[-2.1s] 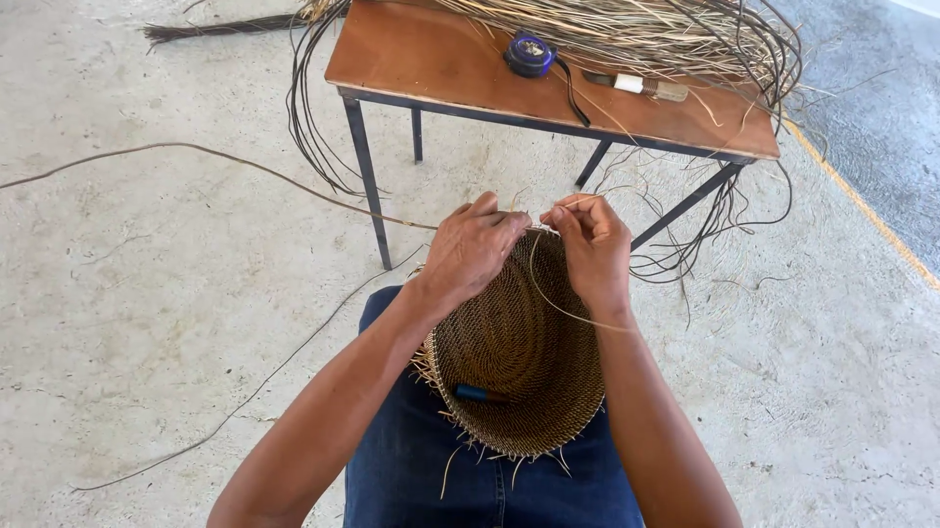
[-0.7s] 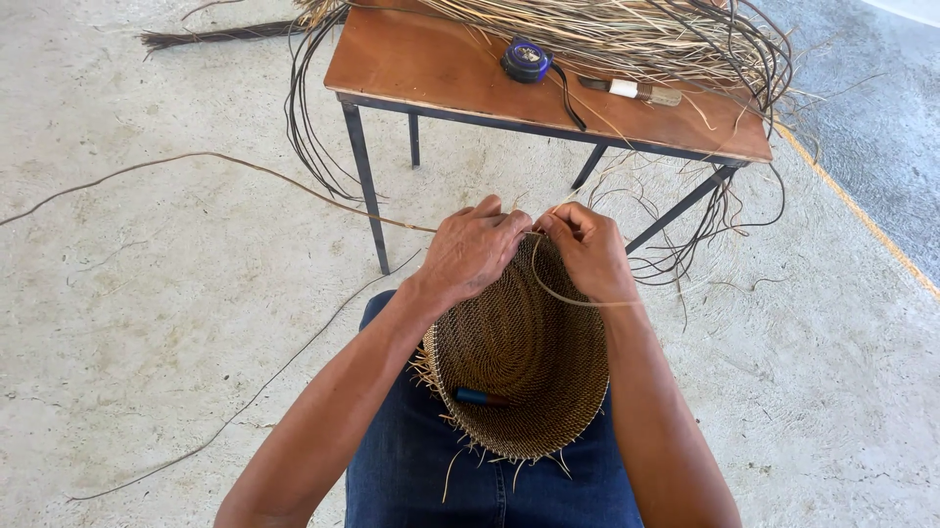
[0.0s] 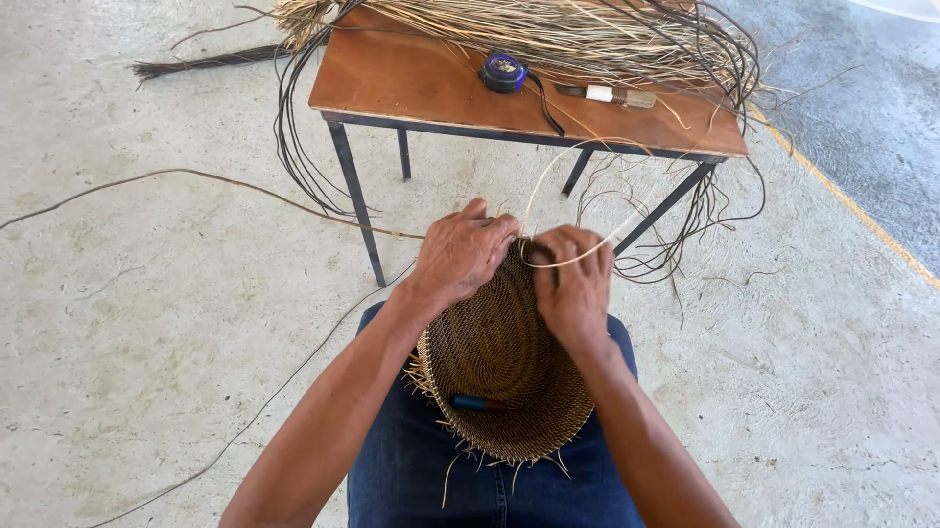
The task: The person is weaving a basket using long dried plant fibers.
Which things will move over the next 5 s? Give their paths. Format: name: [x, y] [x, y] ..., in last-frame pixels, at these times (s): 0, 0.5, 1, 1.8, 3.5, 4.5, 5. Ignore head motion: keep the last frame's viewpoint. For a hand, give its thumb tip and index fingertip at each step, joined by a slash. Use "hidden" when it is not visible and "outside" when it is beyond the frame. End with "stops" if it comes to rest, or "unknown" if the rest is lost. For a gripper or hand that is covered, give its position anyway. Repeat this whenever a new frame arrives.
thin pale weaving fiber: [624, 223] [626, 107] [577, 60] [533, 104] hidden [562, 315] [577, 296]
long brown core reed: [203, 175] [193, 180] [199, 177] [183, 175] [170, 176] [176, 192] [178, 188]
left hand: [513, 239]/[511, 231] [512, 238]/[522, 235] [512, 241]/[534, 228] [508, 246]/[527, 224] [506, 231]/[521, 214] [503, 248]/[496, 237] [502, 247]/[493, 237]
right hand: [533, 252]/[535, 236] [540, 216]/[546, 217] [528, 253]/[535, 239] [504, 266]/[519, 246] outside/[912, 388] [525, 222]/[530, 222] [514, 232]/[516, 232]

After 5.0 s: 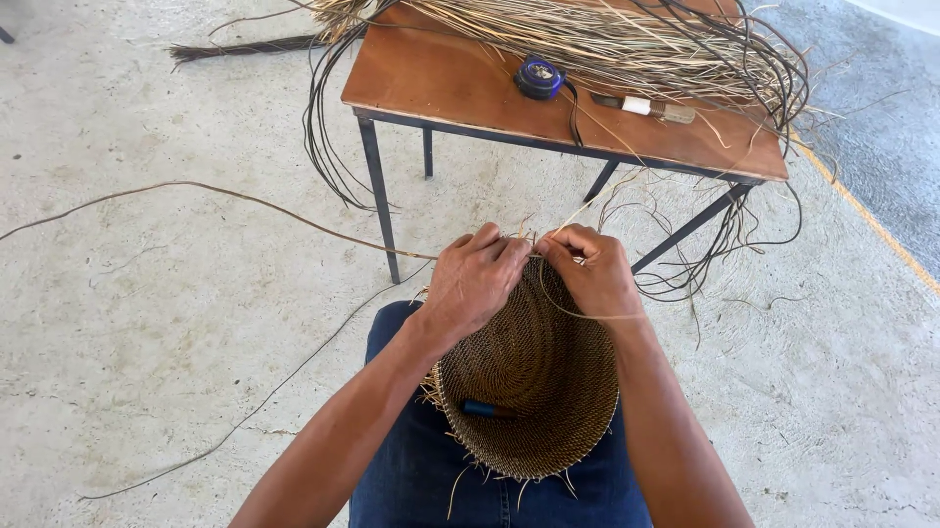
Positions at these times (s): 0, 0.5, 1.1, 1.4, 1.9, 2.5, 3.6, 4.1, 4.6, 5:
woven oval basket: [526, 370] [526, 369] [539, 380] [541, 414] [547, 435] [543, 428] [533, 405] [533, 400] [524, 397] [518, 392]
thin pale weaving fiber: [602, 317] [619, 299] [668, 309] [678, 341] [666, 429] [666, 425] [638, 353] [692, 130] [574, 181] [576, 146]
long brown core reed: [211, 186] [212, 191] [220, 159] [256, 123] [262, 145] [228, 165] [215, 181] [215, 171] [222, 170] [212, 166]
left hand: [528, 262]/[519, 251] [526, 261]/[519, 250] [560, 263]/[559, 249] [580, 281]/[587, 266] [586, 319]/[587, 302] [575, 315]/[566, 300] [547, 287]/[561, 268] [541, 274]/[556, 269] [535, 275]/[568, 260] [533, 265]/[561, 247]
right hand: [541, 247]/[542, 247] [540, 244]/[536, 245] [596, 293]/[598, 263] [616, 324]/[617, 295] [608, 325]/[617, 314] [601, 323]/[609, 309] [573, 301]/[588, 282] [579, 265]/[581, 260] [569, 288]/[579, 280] [527, 329]/[536, 328]

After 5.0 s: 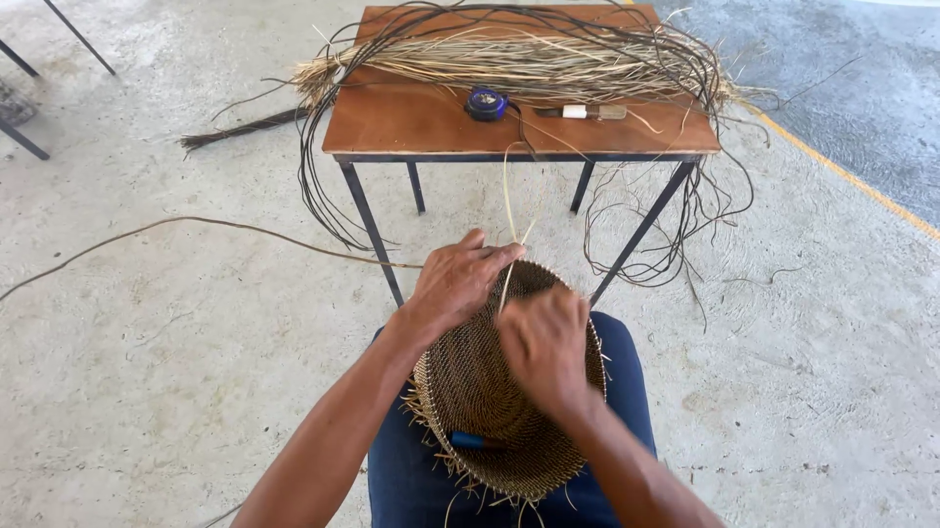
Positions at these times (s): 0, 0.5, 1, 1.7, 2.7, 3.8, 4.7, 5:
woven oval basket: [502, 384] [503, 380] [514, 382] [510, 404] stops
thin pale weaving fiber: [510, 154] [502, 170] [539, 455] [631, 406] [579, 360] [635, 347] [662, 316] [659, 285]
long brown core reed: [203, 220] [189, 216] [181, 229] [181, 272] [188, 269] [203, 255] [212, 224] [211, 224]
left hand: [497, 266]/[519, 245] [486, 261]/[514, 242] [494, 263]/[517, 236] [499, 301]/[506, 263] [498, 307]/[515, 264] [503, 308]/[520, 272] [516, 292]/[521, 274] [516, 291]/[520, 274]
right hand: [500, 323]/[508, 321] [512, 321]/[499, 314] [672, 291]/[675, 270] [540, 260]/[543, 258] [537, 266]/[534, 262] [531, 281]/[527, 280] [548, 291]/[551, 280] [537, 301]/[543, 288]

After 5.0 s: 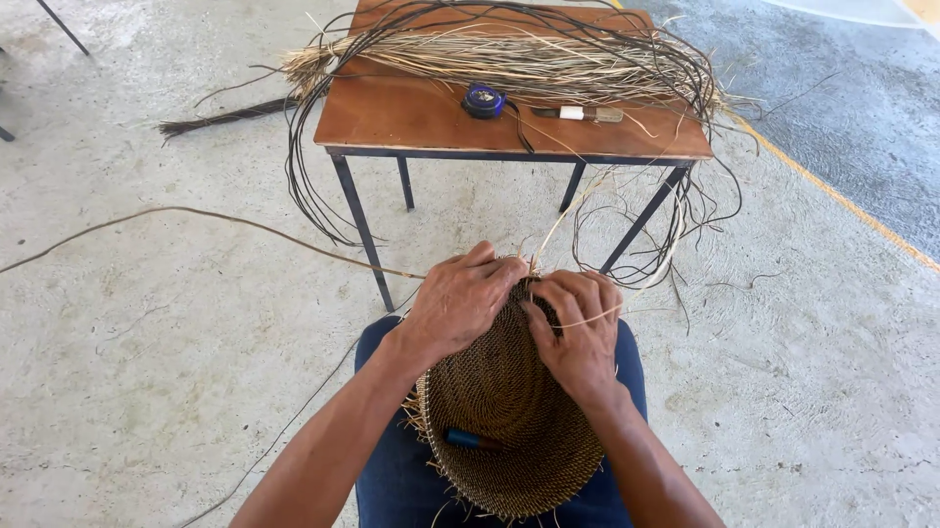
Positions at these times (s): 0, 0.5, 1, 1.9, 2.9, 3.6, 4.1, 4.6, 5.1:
woven oval basket: [511, 400] [519, 399] [509, 393] [503, 362] [509, 403] stops
thin pale weaving fiber: [654, 282] [595, 136] [525, 132] [577, 352] [656, 451] [619, 416] [617, 382] [611, 412] [628, 333]
long brown core reed: [206, 213] [204, 215] [198, 213] [188, 197] [191, 248] [189, 247] [177, 246] [150, 254] [178, 272]
left hand: [513, 286]/[517, 269] [513, 287]/[534, 270] [503, 276]/[526, 252] [481, 251]/[511, 241] [503, 313]/[522, 253] [500, 312]/[517, 257] [496, 306]/[482, 303] [462, 319]/[438, 316] [488, 304]/[478, 286]
right hand: [533, 297]/[540, 284] [542, 244]/[540, 241] [522, 278]/[532, 268] [599, 396]/[609, 376] [556, 275]/[557, 267] [528, 298]/[527, 283] [528, 298]/[529, 287] [512, 302]/[527, 291] [532, 292]/[541, 274]

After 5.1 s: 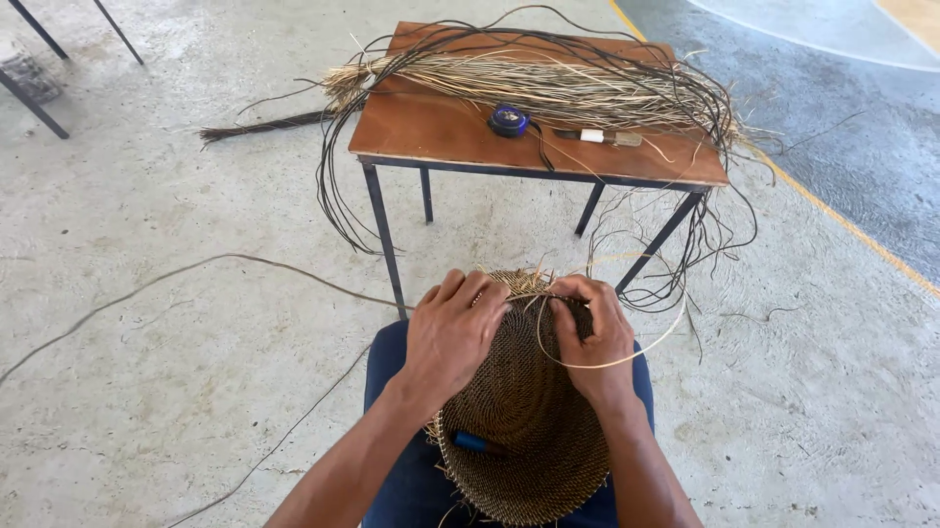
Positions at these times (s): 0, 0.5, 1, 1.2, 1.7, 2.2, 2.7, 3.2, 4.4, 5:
thin pale weaving fiber: [646, 349] [653, 327] [660, 330] [664, 341] [617, 251] [557, 306] [564, 316] [572, 367] [576, 305] [580, 272]
long brown core reed: [220, 257] [232, 219] [239, 208] [234, 208] [231, 207] [251, 227] [244, 226] [229, 231] [219, 230] [217, 223]
left hand: [509, 311]/[500, 292] [509, 294]/[518, 278] [510, 297]/[524, 277] [515, 297]/[526, 279] [513, 286]/[517, 275] [506, 279]/[510, 270] [506, 301]/[510, 285] [511, 326]/[515, 309] [508, 289]/[509, 279] [505, 293]/[532, 271]
right hand: [553, 302]/[562, 285] [565, 295]/[563, 280] [552, 301]/[559, 284] [534, 328]/[544, 321] [528, 306]/[527, 304] [736, 337]/[744, 337] [551, 299]/[553, 287] [614, 318]/[618, 300] [542, 302]/[538, 296] [545, 260]/[547, 246]

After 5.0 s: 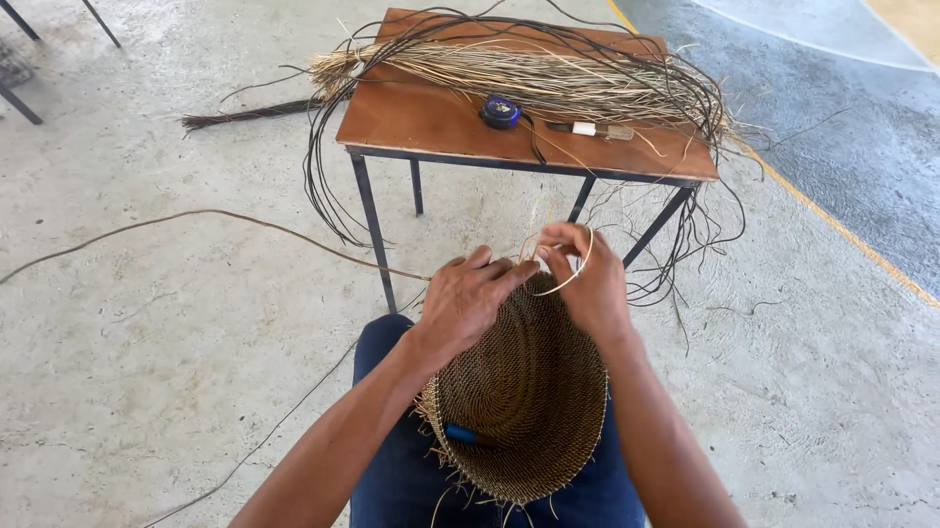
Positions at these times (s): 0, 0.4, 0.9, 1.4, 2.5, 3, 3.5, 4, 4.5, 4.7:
woven oval basket: [519, 392] [510, 381] [512, 376] [510, 387] [517, 420] stops
thin pale weaving fiber: [582, 267] [559, 211] [526, 298] [580, 375] [607, 430] [608, 449] [557, 409] [589, 356] [601, 347] [602, 359]
long brown core reed: [217, 211] [223, 213] [224, 243] [213, 222] [239, 215] [222, 209] [225, 214] [236, 235] [265, 81] [253, 134]
left hand: [506, 287]/[534, 265] [495, 271]/[523, 254] [495, 261]/[505, 249] [487, 282]/[498, 267] [517, 311]/[524, 289] [514, 311]/[522, 284] [508, 312]/[518, 287] [499, 319]/[508, 298] [493, 293]/[503, 286] [511, 315]/[513, 295]
right hand: [547, 254]/[549, 241] [533, 285]/[528, 279] [820, 330]/[807, 303] [586, 303]/[578, 300] [568, 274]/[565, 268] [564, 280]/[562, 274] [538, 290]/[532, 289] [538, 316]/[532, 304] [535, 315]/[530, 304] [535, 314]/[537, 295]

